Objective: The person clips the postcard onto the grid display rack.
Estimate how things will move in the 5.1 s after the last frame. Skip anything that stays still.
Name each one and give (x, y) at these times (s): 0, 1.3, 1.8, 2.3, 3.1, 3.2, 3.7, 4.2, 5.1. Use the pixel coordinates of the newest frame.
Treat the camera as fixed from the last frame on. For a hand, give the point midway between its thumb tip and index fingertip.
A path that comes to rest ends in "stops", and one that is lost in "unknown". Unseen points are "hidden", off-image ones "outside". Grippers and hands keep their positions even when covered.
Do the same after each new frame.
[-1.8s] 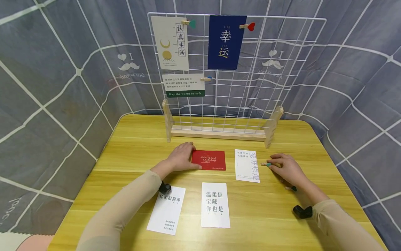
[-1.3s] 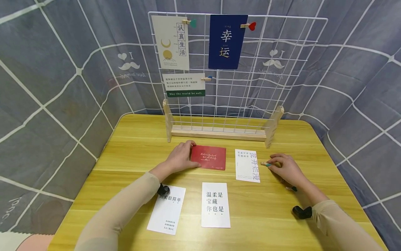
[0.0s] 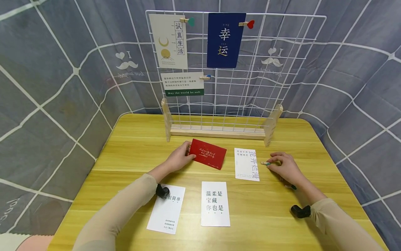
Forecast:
red postcard with gold script: (207, 154) (232, 116) (243, 104) (258, 86) (277, 61) (278, 59) (280, 54) (287, 47) (289, 40)
wooden clip with teal heart: (266, 163) (287, 118) (296, 96) (310, 75) (324, 49) (325, 48) (331, 42) (332, 38) (328, 35)
left hand: (193, 151) (212, 117) (220, 101) (232, 84) (249, 58) (251, 57) (254, 50) (259, 44) (262, 38)
right hand: (266, 165) (288, 119) (296, 98) (310, 78) (324, 51) (325, 50) (334, 44) (336, 39) (330, 38)

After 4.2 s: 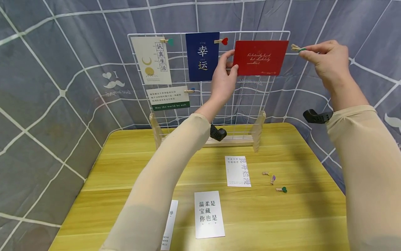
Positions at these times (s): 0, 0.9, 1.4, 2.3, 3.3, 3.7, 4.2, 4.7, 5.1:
wooden clip with teal heart: (298, 49) (294, 47) (294, 46) (290, 45) stops
left hand: (234, 57) (236, 52) (236, 52) (238, 50) (236, 56) (234, 59) (231, 62) (225, 72) (220, 89)
right hand: (300, 50) (296, 49) (295, 47) (290, 47) (290, 44) (290, 45) (290, 52) (290, 67) (280, 85)

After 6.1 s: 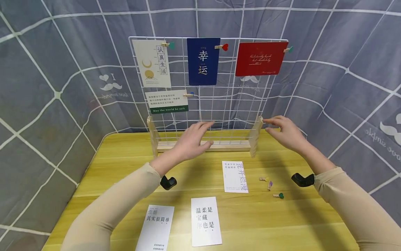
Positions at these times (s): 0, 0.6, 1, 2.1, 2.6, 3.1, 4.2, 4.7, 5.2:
white postcard with purple characters: (235, 176) (235, 176) (235, 176) (235, 176) (235, 176) (235, 175) (221, 174) (211, 172) (211, 172)
left hand: (212, 132) (213, 152) (218, 166) (223, 173) (225, 174) (226, 176) (213, 174) (202, 171) (205, 170)
right hand: (263, 125) (255, 145) (252, 157) (263, 172) (262, 174) (267, 172) (262, 176) stops

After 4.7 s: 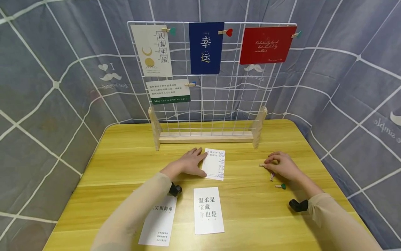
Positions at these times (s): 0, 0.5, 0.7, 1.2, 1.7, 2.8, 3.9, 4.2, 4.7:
white postcard with purple characters: (214, 164) (214, 164) (213, 164) (213, 164) (210, 162) (212, 162) (211, 160) (209, 157) (205, 149)
wooden clip with yellow heart: (263, 165) (263, 165) (263, 165) (264, 165) (263, 165) (263, 164) (263, 163) (263, 159) (261, 150)
left hand: (205, 163) (208, 162) (208, 163) (206, 164) (204, 164) (202, 164) (197, 154) (196, 151) (191, 149)
right hand: (263, 165) (264, 165) (265, 165) (263, 163) (263, 164) (263, 164) (264, 166) (265, 161) (262, 151)

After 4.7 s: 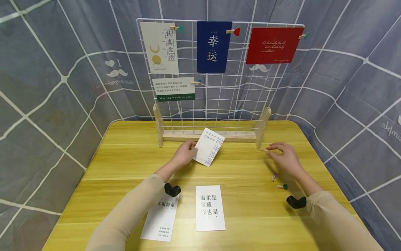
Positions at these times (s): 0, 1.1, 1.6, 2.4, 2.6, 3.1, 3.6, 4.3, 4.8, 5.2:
white postcard with purple characters: (208, 147) (185, 130) (178, 125) (178, 121) (179, 120) (181, 118) stops
wooden clip with yellow heart: (264, 150) (220, 131) (204, 121) (197, 113) (198, 111) (199, 110) (198, 109) stops
left hand: (194, 147) (174, 134) (167, 130) (165, 125) (167, 124) (170, 122) stops
right hand: (265, 151) (221, 131) (204, 121) (198, 112) (199, 111) (199, 109) (199, 109) (199, 107) stops

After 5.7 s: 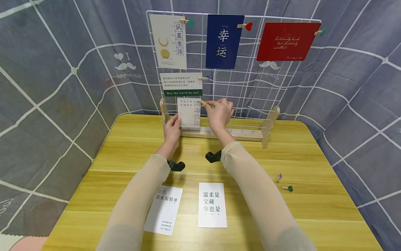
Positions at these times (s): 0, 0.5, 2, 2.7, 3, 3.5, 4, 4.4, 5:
left hand: (177, 116) (177, 115) (176, 125) (189, 137) (193, 142) (201, 154) (206, 172) (206, 186) (206, 195)
right hand: (203, 102) (203, 101) (210, 117) (223, 127) (232, 130) (249, 140) (264, 154) (271, 168) (279, 174)

